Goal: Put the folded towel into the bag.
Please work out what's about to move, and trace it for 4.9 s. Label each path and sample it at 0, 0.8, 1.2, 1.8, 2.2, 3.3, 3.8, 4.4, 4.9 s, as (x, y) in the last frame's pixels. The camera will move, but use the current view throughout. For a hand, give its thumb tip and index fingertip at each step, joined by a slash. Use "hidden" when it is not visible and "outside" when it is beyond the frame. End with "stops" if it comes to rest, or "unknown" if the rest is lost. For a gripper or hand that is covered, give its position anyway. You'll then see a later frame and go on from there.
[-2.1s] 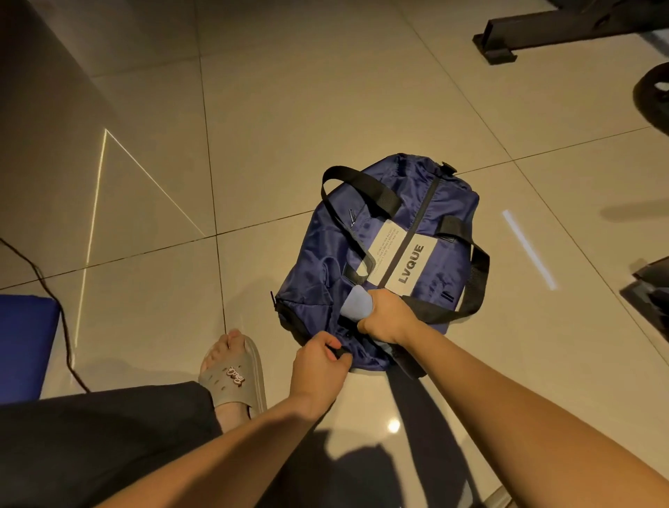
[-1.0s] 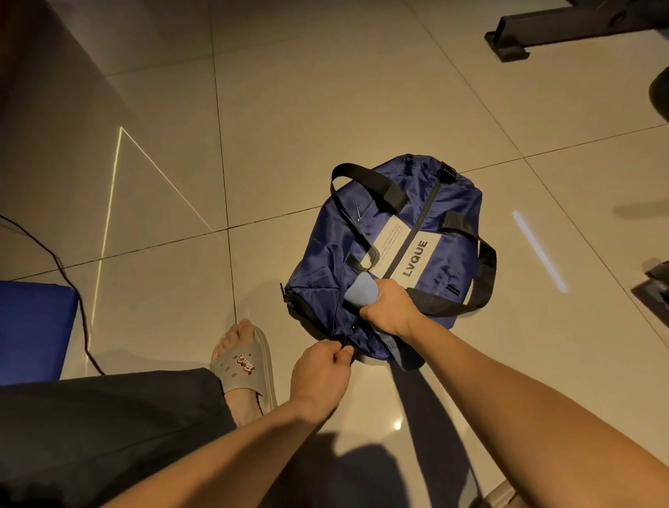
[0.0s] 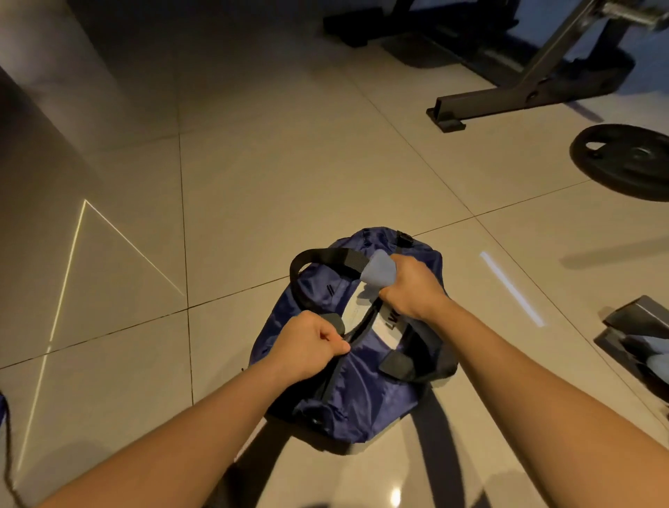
navy duffel bag: (353, 340) (356, 331) (355, 339) (355, 338) (357, 340) (355, 334) (348, 331) (345, 332) (342, 329)
rolled blue towel: (380, 272) (379, 309) (370, 313) (383, 323) (346, 318) (336, 332) (326, 324) (320, 315) (315, 311)
left hand: (345, 343)/(338, 356) (278, 288)/(278, 295) (337, 290)/(333, 269) (314, 271)/(305, 279) (317, 276)/(317, 289) (311, 261)/(316, 269) (312, 256)/(316, 261) (309, 271)/(308, 280) (308, 269)/(301, 280)
right hand: (385, 288)/(386, 280) (391, 322)/(386, 308) (380, 335)/(366, 308) (392, 346)/(392, 331) (348, 344)/(341, 334) (335, 336)/(329, 322) (332, 341)/(332, 335) (326, 332)/(332, 326) (321, 329)/(339, 324)

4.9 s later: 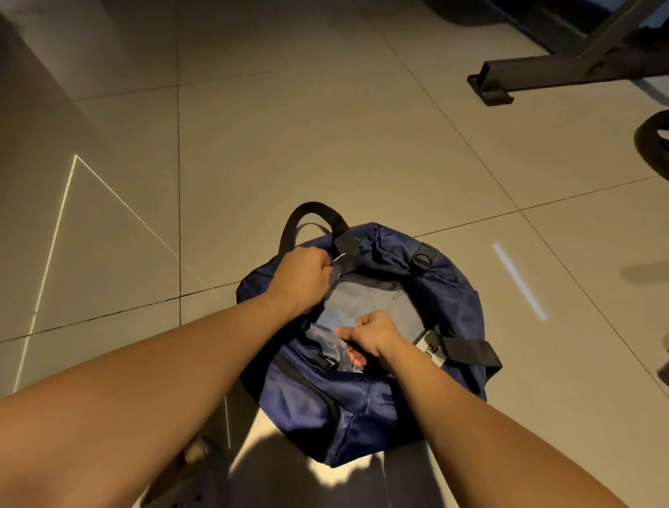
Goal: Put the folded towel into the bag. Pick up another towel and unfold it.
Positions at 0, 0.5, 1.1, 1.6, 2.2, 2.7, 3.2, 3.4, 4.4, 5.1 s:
navy duffel bag: (364, 341) (363, 341) (357, 342) (349, 347) (349, 345) (348, 345) (354, 347) (359, 359) (389, 368) (389, 368)
rolled blue towel: (334, 323) (338, 324) (345, 334) (341, 342) stops
left hand: (325, 265)/(317, 278) (333, 302)/(324, 297) (346, 332)/(322, 312) (336, 340)/(334, 284) (345, 331)/(364, 303) (345, 307)/(333, 284) (362, 302)/(349, 304) (426, 327)/(418, 328) outside outside
right hand: (336, 336)/(358, 333) (341, 333)/(348, 334) (368, 331)/(359, 336) (444, 327)/(449, 294) (454, 355)/(459, 318) (463, 346)/(461, 319) (479, 356)/(473, 336) (515, 390)/(505, 361) outside outside

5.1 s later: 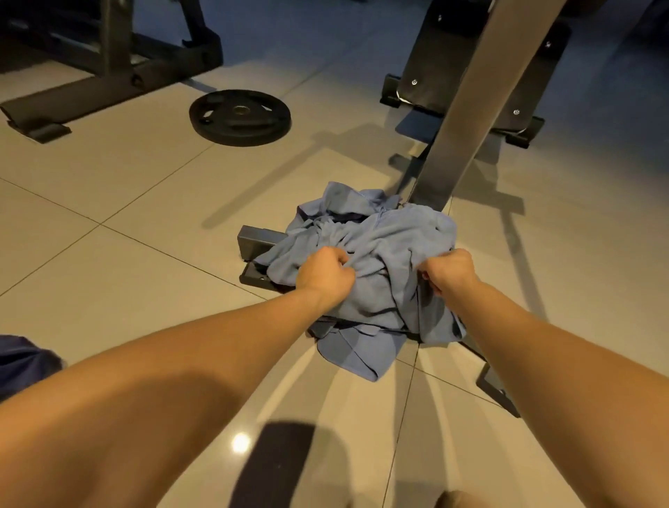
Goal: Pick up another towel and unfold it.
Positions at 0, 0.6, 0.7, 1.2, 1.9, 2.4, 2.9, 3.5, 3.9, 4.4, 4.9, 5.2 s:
blue microfiber towel: (385, 267) (351, 267) (301, 251) (126, 411) (95, 343) (74, 360) outside (57, 383) (21, 334) outside (7, 383) (48, 395)
left hand: (343, 271)/(341, 274) (285, 121)/(275, 128) (225, 175)/(200, 169) outside outside outside outside outside outside outside outside outside
right hand: (419, 269)/(427, 268) (330, 205)/(343, 203) (321, 198)/(330, 196) (179, 271)/(185, 240) (61, 226)/(109, 196) outside/(47, 269) outside (182, 339)/(203, 336) (115, 231)/(116, 259) outside (78, 318)/(97, 338) outside

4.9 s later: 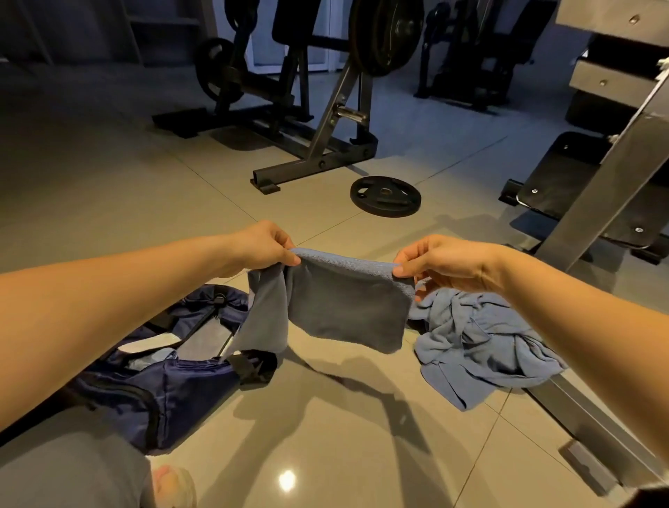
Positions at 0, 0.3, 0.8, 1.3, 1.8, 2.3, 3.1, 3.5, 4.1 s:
blue microfiber towel: (329, 299) (341, 308) (342, 327) (327, 320) (344, 327) (343, 278) (382, 245) (392, 243) (423, 271)
left hand: (298, 260)/(293, 265) (304, 243)/(297, 234) (324, 246)/(335, 237) (341, 240)/(340, 233) (342, 239)/(344, 231) (327, 245)/(333, 244) (334, 262)/(350, 254) (323, 250)/(324, 255) (357, 328)/(354, 333)
right hand: (394, 275)/(396, 283) (376, 240)/(372, 240) (357, 250)/(351, 254) (349, 241)/(352, 246) (344, 236)/(352, 239) (387, 184)/(388, 192) (430, 103)/(424, 115) (464, 116)/(457, 119) (453, 158)/(447, 170)

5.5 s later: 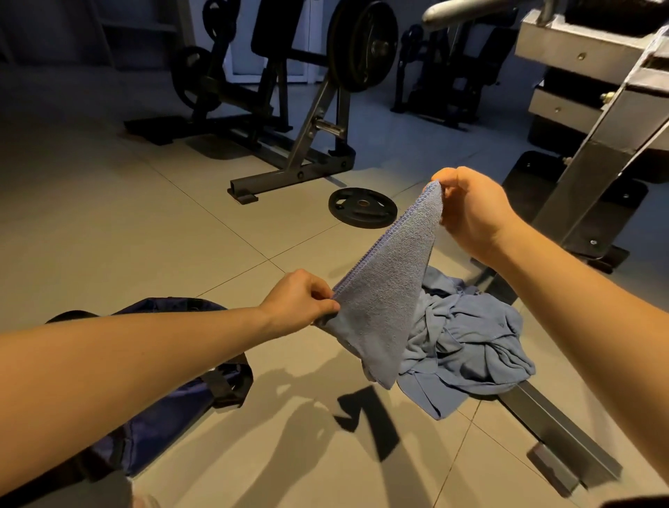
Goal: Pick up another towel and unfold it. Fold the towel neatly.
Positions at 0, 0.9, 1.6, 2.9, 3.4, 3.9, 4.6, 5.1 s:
blue microfiber towel: (387, 293) (327, 312) (332, 357) (317, 472) (313, 462) (315, 459) (322, 480) (323, 472)
left hand: (339, 303)/(337, 308) (248, 248)/(246, 250) (235, 304)/(229, 300) (248, 377)/(245, 374) (262, 374)/(262, 372) (262, 456)/(244, 452) outside outside
right hand: (436, 185)/(433, 195) (421, 237)/(423, 242) (440, 279)/(432, 286) (403, 371)/(404, 381) (383, 379)/(380, 386) (383, 475)/(390, 488) outside outside

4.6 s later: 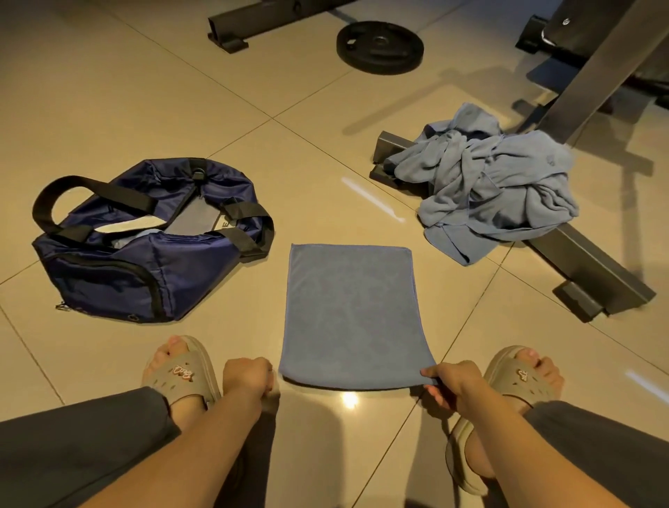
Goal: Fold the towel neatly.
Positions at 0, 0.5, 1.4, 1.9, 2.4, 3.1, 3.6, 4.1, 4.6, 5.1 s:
blue microfiber towel: (353, 317) (355, 310) (354, 280) (354, 282) (354, 283) (361, 298) (364, 293) (365, 292) stops
left hand: (271, 370)/(270, 374) (332, 399)/(324, 387) (302, 250)/(298, 254) (296, 251)/(290, 251) (311, 260)/(306, 248) (310, 318)/(295, 315) (317, 340)/(317, 333) (315, 321)/(313, 320) (323, 332)/(322, 330) (339, 313)/(332, 317)
right hand: (423, 377)/(429, 384) (427, 335)/(424, 338) (408, 252)/(412, 254) (412, 261)/(418, 266) (409, 294)/(419, 300) (419, 274)/(424, 268) (337, 371)/(343, 364) (338, 363)/(343, 351) (351, 341)/(352, 345) (359, 331)/(358, 340)

